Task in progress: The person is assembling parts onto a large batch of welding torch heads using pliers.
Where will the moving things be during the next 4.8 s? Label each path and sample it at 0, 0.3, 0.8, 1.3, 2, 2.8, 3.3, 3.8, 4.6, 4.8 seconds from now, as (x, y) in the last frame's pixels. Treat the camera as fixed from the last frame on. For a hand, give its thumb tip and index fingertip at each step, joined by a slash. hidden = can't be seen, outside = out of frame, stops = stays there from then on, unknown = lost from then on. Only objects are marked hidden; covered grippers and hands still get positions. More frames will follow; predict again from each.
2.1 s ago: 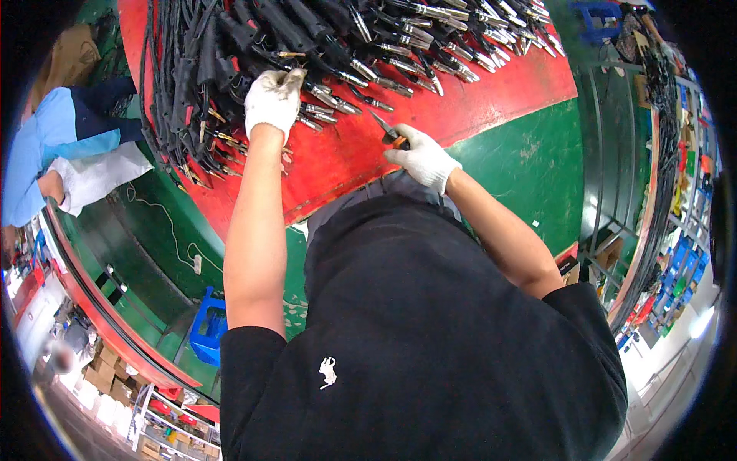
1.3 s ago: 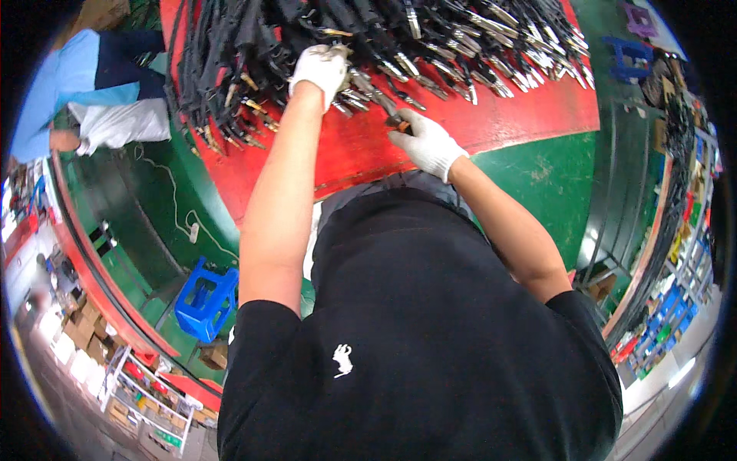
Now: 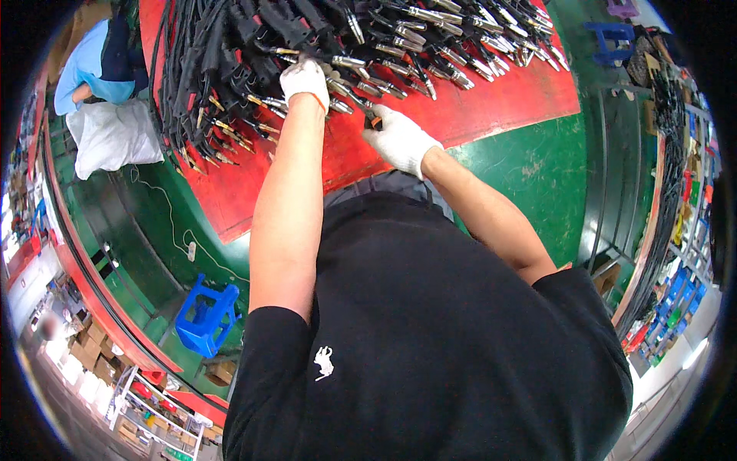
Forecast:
orange and black pliers: (368, 114) (373, 113) (385, 111) (413, 132) (390, 154) (374, 128) (363, 117) (369, 116) (327, 110) (325, 112)
silver torch nozzle: (337, 88) (340, 84) (349, 81) (378, 104) (362, 133) stops
left hand: (312, 63)/(310, 68) (313, 59)/(326, 64) (329, 63)/(328, 68) (316, 72)/(313, 72) (280, 126)/(288, 125) (265, 89)/(267, 91) (265, 75)/(272, 74) (264, 88)/(274, 90) (253, 76)/(264, 71) (253, 76)/(263, 70)
right hand: (368, 129)/(372, 123) (371, 134)/(374, 127) (383, 134)/(385, 127) (411, 151)/(415, 143) (399, 171)/(399, 159) (376, 147)/(378, 135) (359, 135)/(360, 126) (364, 135)/(366, 127) (330, 125)/(337, 109) (328, 128)/(335, 111)

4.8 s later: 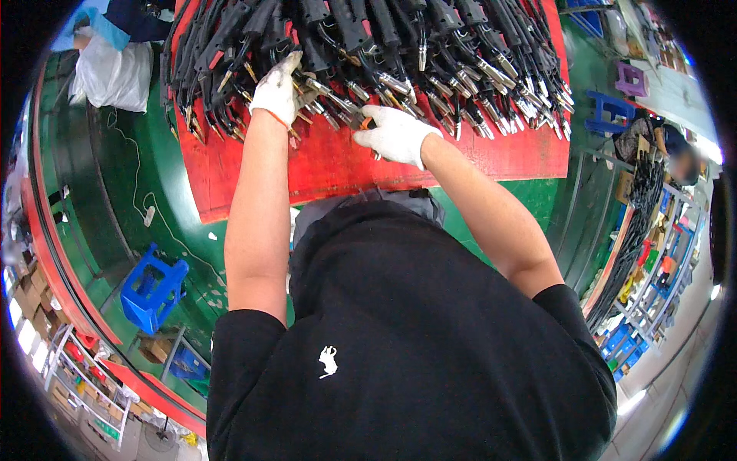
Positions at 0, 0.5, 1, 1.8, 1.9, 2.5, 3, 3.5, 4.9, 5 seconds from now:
orange and black pliers: (358, 119) (353, 111) (329, 119) (418, 181) (404, 178) (389, 186) (384, 153) (380, 140) (377, 161) (372, 139)
silver torch nozzle: (319, 86) (317, 87) (295, 96) (398, 154) (382, 152) (366, 152) stops
black welding torch: (279, 31) (279, 31) (253, 35) (275, 29) (261, 39) hidden hidden hidden hidden hidden
left hand: (293, 56)/(302, 53) (295, 70)/(297, 65) (278, 53)/(289, 60) (303, 43)/(308, 50) (285, 61)/(285, 65) (324, 130)/(325, 134) (329, 57)/(305, 58) (301, 65)/(303, 57) (292, 50)/(313, 64) (299, 42)/(312, 58)
right hand: (359, 137)/(365, 120) (368, 124)/(368, 115) (337, 138)/(341, 130) (420, 199)/(420, 191) (405, 198)/(406, 191) (393, 204)/(391, 193) (382, 173)/(380, 161) (376, 157)/(375, 148) (365, 157)/(366, 155) (364, 157)/(363, 154)

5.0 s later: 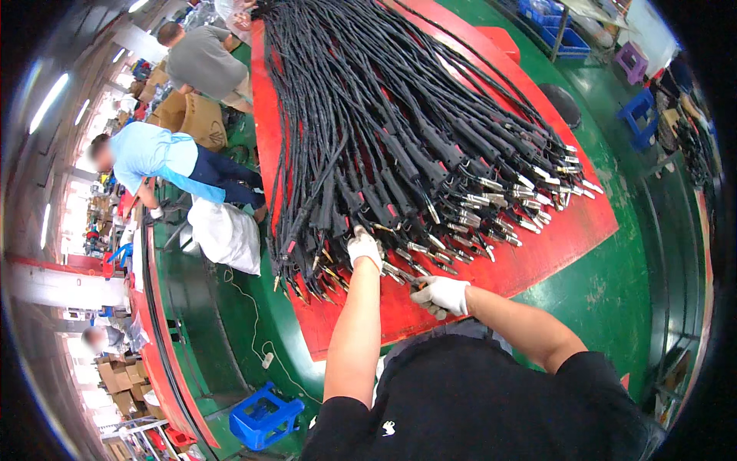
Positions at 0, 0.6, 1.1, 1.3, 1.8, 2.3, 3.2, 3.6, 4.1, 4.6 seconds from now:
orange and black pliers: (419, 285) (419, 307) (458, 312) (461, 308) (440, 299) (435, 293) (433, 287) (432, 292) (420, 284) (410, 278)
silver torch nozzle: (391, 270) (390, 294) (439, 293) (451, 284) hidden hidden hidden hidden hidden hidden
left hand: (357, 224)/(371, 233) (352, 213)/(369, 224) (367, 250)/(368, 248) (369, 274)/(373, 274) (356, 258)/(354, 253) (370, 264)/(368, 262) (391, 247)/(398, 254) (388, 251)/(387, 249) (369, 246)/(380, 245) (368, 251)/(379, 250)
right hand: (415, 299)/(417, 297) (438, 317)/(440, 312) (461, 327)/(459, 320) (460, 323)/(456, 315) (446, 319)/(439, 302) (437, 309)/(436, 295) (435, 301)/(434, 292) (436, 306)/(435, 298) (421, 301)/(421, 289) (414, 295)/(416, 285)

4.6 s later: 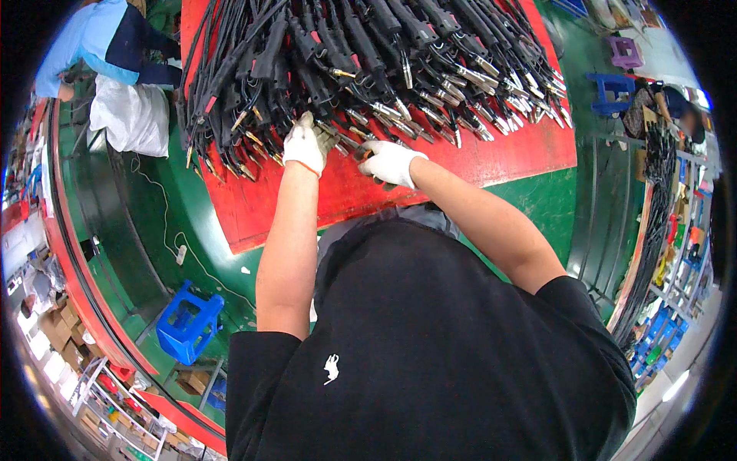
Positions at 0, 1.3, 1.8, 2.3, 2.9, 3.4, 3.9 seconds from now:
orange and black pliers: (358, 150) (392, 192) (418, 192) (413, 192) (389, 172) (383, 170) (375, 166)
silver torch nozzle: (328, 129) (388, 162) (429, 171) (417, 179) stops
left hand: (306, 112)/(318, 113) (284, 79)/(299, 88) (306, 133)/(311, 133) (329, 148)/(333, 150) (317, 119)/(327, 119) (314, 113)/(323, 118) (313, 113)/(325, 113)
right hand: (363, 170)/(363, 159) (392, 205)/(396, 209) (420, 211)/(419, 208) (420, 210)/(418, 197) (393, 189)/(394, 174) (389, 185)/(387, 172) (385, 182)/(383, 170)

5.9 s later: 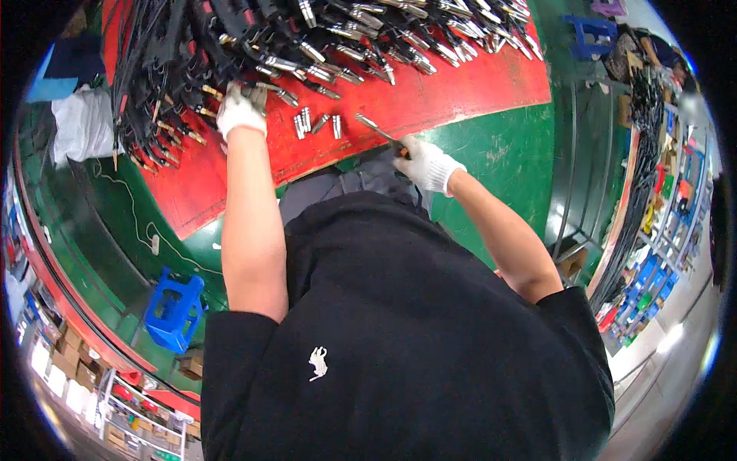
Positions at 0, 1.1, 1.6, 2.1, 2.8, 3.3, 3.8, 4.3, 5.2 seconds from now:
orange and black pliers: (396, 145) (447, 165) (436, 142) (397, 133) (362, 131) (299, 113) (293, 108) (289, 110) (279, 100)
left hand: (250, 74)/(260, 77) (351, 111)/(343, 99) (330, 112)/(328, 105) (294, 250)/(290, 253) (257, 125)/(257, 117) (254, 103)/(264, 97) (250, 102)/(262, 97) (257, 97)/(271, 95) (235, 74)/(250, 70)
right hand: (406, 160)/(411, 152) (452, 178)/(454, 166) (440, 155)/(439, 142) (408, 147)/(404, 126) (362, 149)/(367, 135) (299, 126)/(309, 112) (291, 121)/(305, 107) (292, 120)/(302, 107) (276, 118)/(288, 110)

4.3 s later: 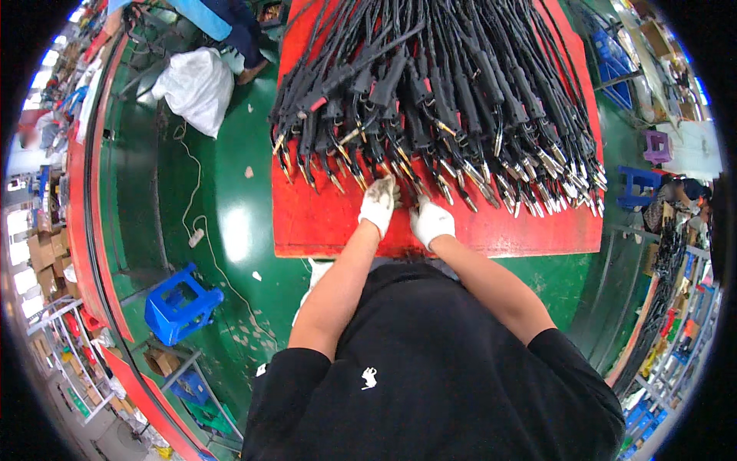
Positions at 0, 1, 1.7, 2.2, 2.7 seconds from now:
orange and black pliers: (413, 198) (413, 187) (439, 246) (432, 246) (439, 219)
silver torch nozzle: hidden (400, 168) (422, 219) (414, 221) (403, 228)
left hand: (392, 175)/(398, 178) (382, 145)/(393, 148) (391, 161)/(378, 154) (392, 182)/(398, 188) (398, 180)/(397, 181)
right hand: (415, 208)/(423, 200) (409, 202)/(413, 198) (440, 255)/(442, 249) (436, 260)/(435, 250) (441, 231)/(442, 226)

